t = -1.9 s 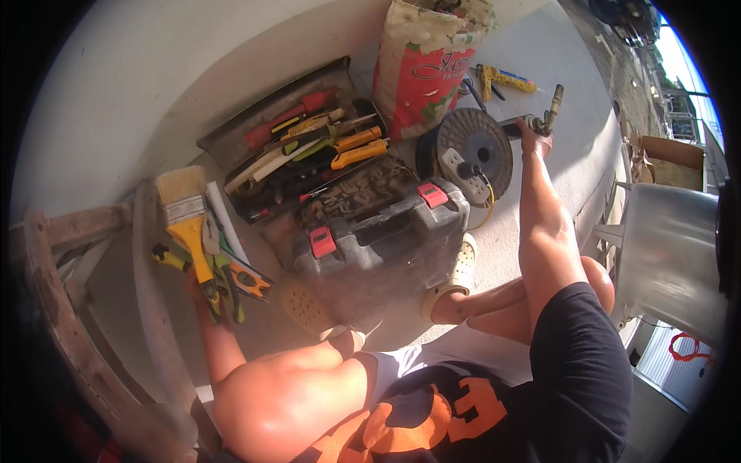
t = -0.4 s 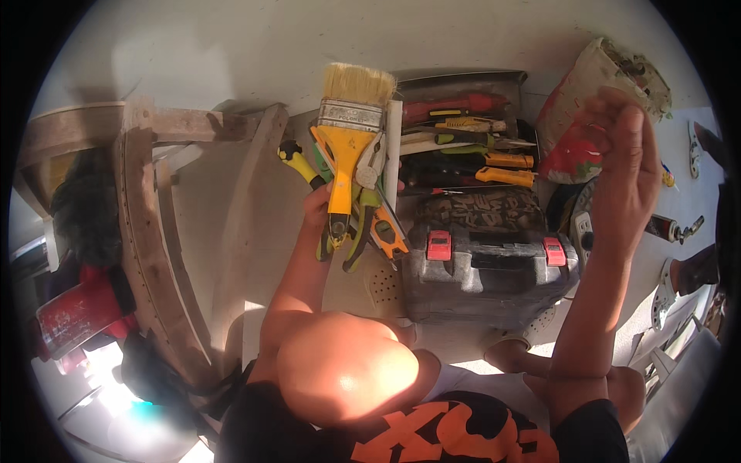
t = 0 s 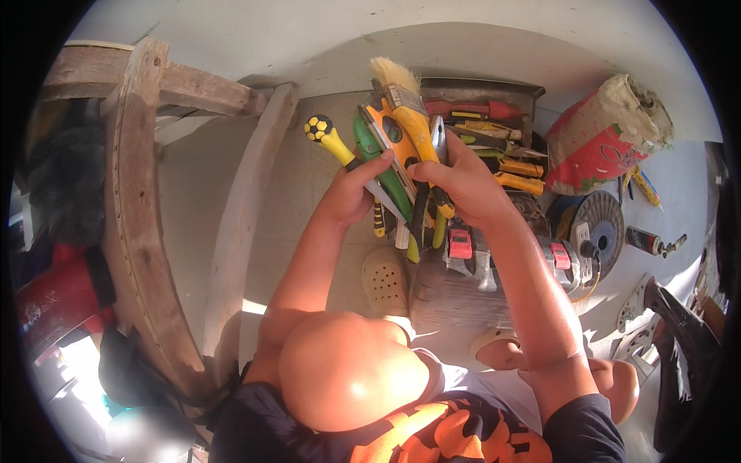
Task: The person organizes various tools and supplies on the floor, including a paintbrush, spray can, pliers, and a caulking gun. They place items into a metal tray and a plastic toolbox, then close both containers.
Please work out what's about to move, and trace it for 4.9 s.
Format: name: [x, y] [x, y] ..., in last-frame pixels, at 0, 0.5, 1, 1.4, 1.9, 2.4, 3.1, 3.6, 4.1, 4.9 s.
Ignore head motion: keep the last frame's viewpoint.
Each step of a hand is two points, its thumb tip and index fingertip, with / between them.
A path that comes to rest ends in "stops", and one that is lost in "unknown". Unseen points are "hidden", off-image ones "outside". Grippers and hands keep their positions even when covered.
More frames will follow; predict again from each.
yellow-handled paintbrush: [410, 118] [470, 102] [687, 234] [647, 298] [630, 288] [618, 265] hidden hidden hidden hidden
green plastic cutter: [377, 160] [424, 152] [659, 236] [630, 290] [601, 288] stops
small orange level: [393, 135] [459, 130] [627, 265] [660, 312] [651, 299] [651, 299] hidden hidden hidden hidden
green-handled pliers: [431, 197] [475, 219] [639, 292] [610, 321] [596, 316] [598, 304] [580, 192] [463, 176] stops
bundle of screwdrivers and white tube: [365, 176] [397, 166] [625, 216] [616, 269] [597, 225] [627, 158] [392, 126] [395, 122] [471, 154] [454, 152]
yellow and black utility knife: [379, 218] [387, 202] [616, 240] [597, 285] [618, 228] [673, 191] hidden hidden hidden [456, 164]
left hand: [386, 150]/[398, 139] [403, 107]/[438, 118] [672, 229]/[657, 182] [633, 291]/[636, 268] [617, 248]/[618, 223] [665, 187]/[655, 146] [384, 166]/[402, 104] [377, 152]/[402, 88] [468, 169]/[485, 103] [451, 149]/[443, 113]
right hand: [412, 160]/[415, 139] [448, 174]/[462, 139] [667, 262]/[660, 223] [630, 303]/[629, 294] [610, 297]/[612, 299] [623, 279]/[613, 282] [579, 189]/[580, 178] [474, 175]/[481, 133] [541, 140]/[549, 119] [500, 119]/[496, 104]

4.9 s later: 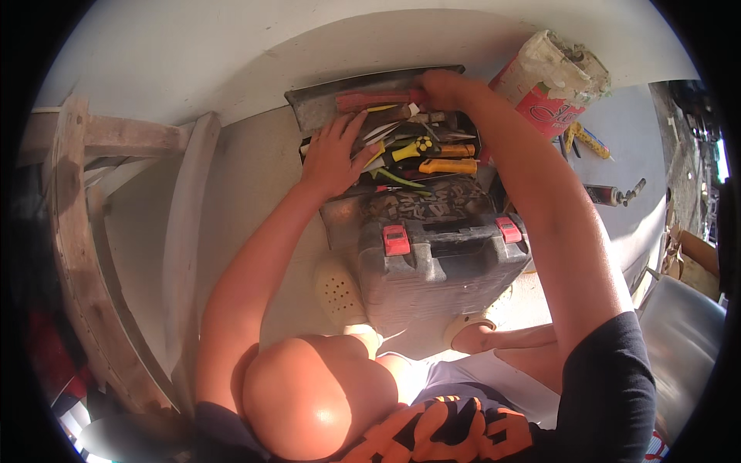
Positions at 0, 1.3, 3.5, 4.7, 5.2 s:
worn red tool: [382, 101] [502, 30] hidden [562, 54] [562, 54]
left hand: [374, 148]/[361, 113] [501, 21]/outside [576, 303]/[567, 297] [379, 183]/[354, 118] [390, 170]/[378, 116]
right hand: [423, 107]/[418, 93] [491, 63]/[492, 23] [593, 102]/[595, 98] [438, 181]/[421, 136] [440, 172]/[408, 112]

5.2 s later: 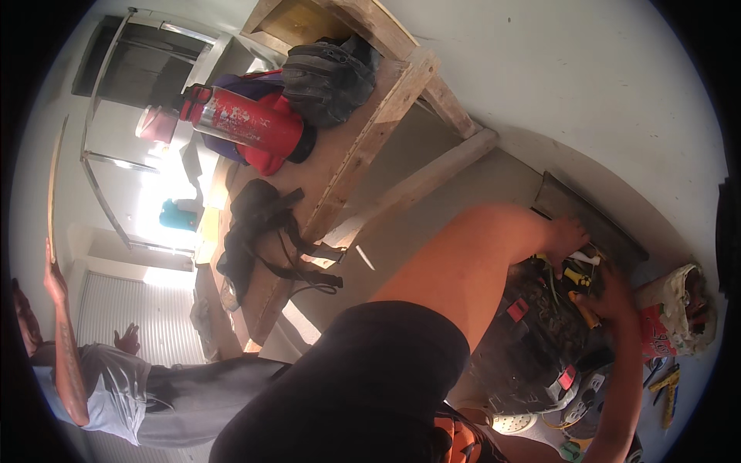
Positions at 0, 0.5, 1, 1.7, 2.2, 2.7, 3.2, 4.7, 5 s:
yellow and black utility knife: [541, 254] [541, 254] [541, 254] [541, 254] [541, 254] [541, 254] [541, 254] [541, 254] [515, 274]
black tool with orange-yellow handles: [586, 310] [586, 310] [586, 310] [586, 310] [586, 310] [582, 305] [577, 301] outside outside
left hand: [556, 276]/[581, 237] [541, 282]/[580, 237] [534, 279]/[580, 249] [571, 231]/[573, 228] [568, 230]/[572, 229] [573, 242]/[580, 223] [532, 277]/[576, 237] [540, 278]/[566, 248] [502, 272]/[505, 265]
right hand: [577, 307]/[597, 254] [570, 279]/[598, 250] [577, 271]/[594, 257] [574, 242]/[581, 239] [578, 250]/[580, 241] [577, 252]/[581, 246] [584, 289]/[591, 292] outside outside

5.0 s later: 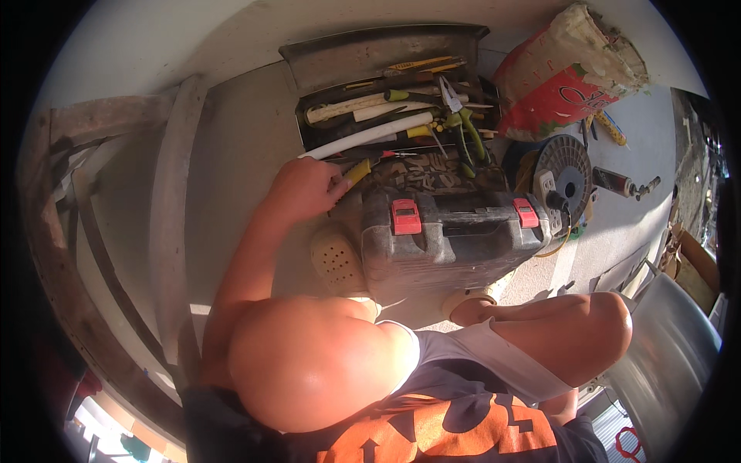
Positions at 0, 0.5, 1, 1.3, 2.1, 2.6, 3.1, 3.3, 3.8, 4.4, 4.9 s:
green-handled pliers: [460, 119] [460, 119] [456, 113] [446, 86] [409, 104] [416, 125] stops
yellow and black utility knife: [354, 175] [359, 170] [383, 116] [390, 125] stops
black tool with orange-yellow handles: [593, 288] [546, 296] stops
slim yellow box cutters: [424, 65] [424, 65] [424, 65] [424, 65] [419, 63] [416, 62] [411, 59] [401, 65] [406, 79] [423, 91] [453, 55]
left hand: [340, 189]/[334, 179] [342, 186]/[345, 172] [380, 138]/[370, 94] [384, 152]/[377, 102] [401, 105]/[376, 58] [407, 122]/[395, 67] [392, 134]/[393, 76] [384, 130]/[397, 75] [381, 156]/[364, 85] [340, 120]/[335, 104] [430, 118]/[440, 88]
right hand: [569, 296]/[559, 296] [569, 168]/[572, 164] [453, 135]/[460, 99] [450, 104]/[447, 73] [412, 126]/[416, 60] [415, 126]/[417, 67] [425, 66]/[431, 48] [416, 75]/[417, 59] [426, 86]/[416, 74] [444, 98]/[426, 78] [475, 75]/[462, 49]

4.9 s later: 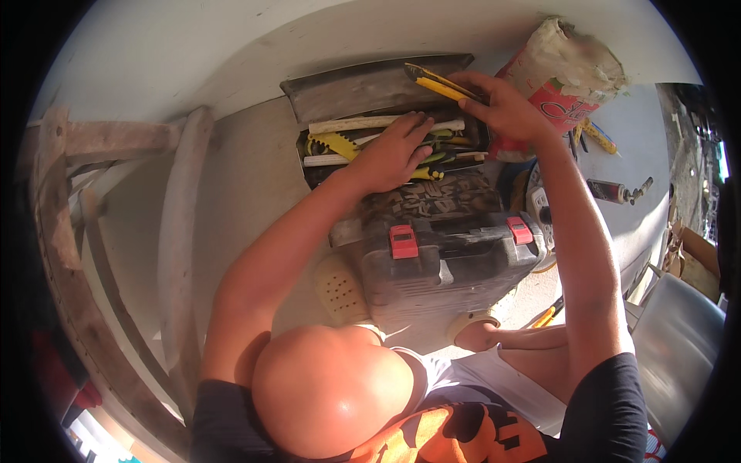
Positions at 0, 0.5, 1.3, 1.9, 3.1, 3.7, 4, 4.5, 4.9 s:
slim yellow box cutters: [440, 84] [376, 142] [385, 138] stops
long dark metal bar: hidden hidden hidden hidden hidden [478, 66] [674, 110] [676, 110] hidden
red and white rice sack: [559, 81] [559, 81] [559, 81] [559, 81] [559, 81] [559, 81] [559, 81] [563, 107] [559, 99]
left hand: [423, 147]/[430, 118] [355, 120]/[345, 112] [391, 172]/[386, 123] [394, 132]/[360, 111] [356, 113]/[347, 121] [326, 79]/[321, 68] [499, 59]/[500, 45] [544, 173]/[575, 164] [560, 154]/[583, 149]
right hand: [462, 102]/[448, 78] [398, 145]/[383, 127] [451, 101]/[439, 90] [402, 111]/[397, 99] [390, 102]/[392, 101] [489, 106]/[487, 88] [664, 91]/[662, 63] [677, 113]/[678, 96] [612, 121]/[611, 99]

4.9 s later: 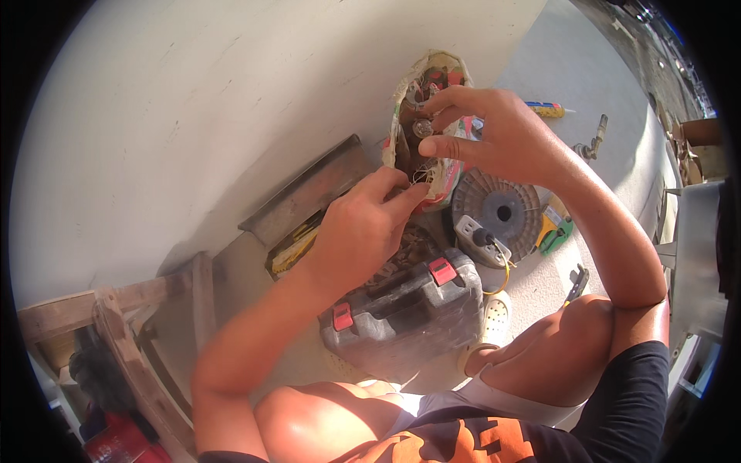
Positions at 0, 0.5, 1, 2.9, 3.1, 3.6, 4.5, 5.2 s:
red and white rice sack: [428, 130] [408, 138] stops
small red and black screwdriver: [327, 274] [327, 274] hidden [346, 276] [325, 268] [329, 227] [317, 224] hidden
black tool case with red latches: [403, 315] [403, 315] [403, 315] [403, 315] [403, 315] [403, 315] [410, 336] [657, 285]
left hand: [404, 206]/[423, 187] [325, 246]/[303, 196] [333, 271]/[317, 221] [330, 288]/[331, 274] [313, 281]/[312, 270] [323, 243]/[323, 223] [314, 239]/[300, 221] [310, 239]/[307, 219]
right hand: [435, 139]/[439, 108] [374, 239]/[346, 199] [382, 241]/[339, 206] [362, 268]/[356, 256] [362, 272]/[358, 250] [353, 225]/[353, 211] [408, 361]/[413, 330] [689, 310]/[686, 326]

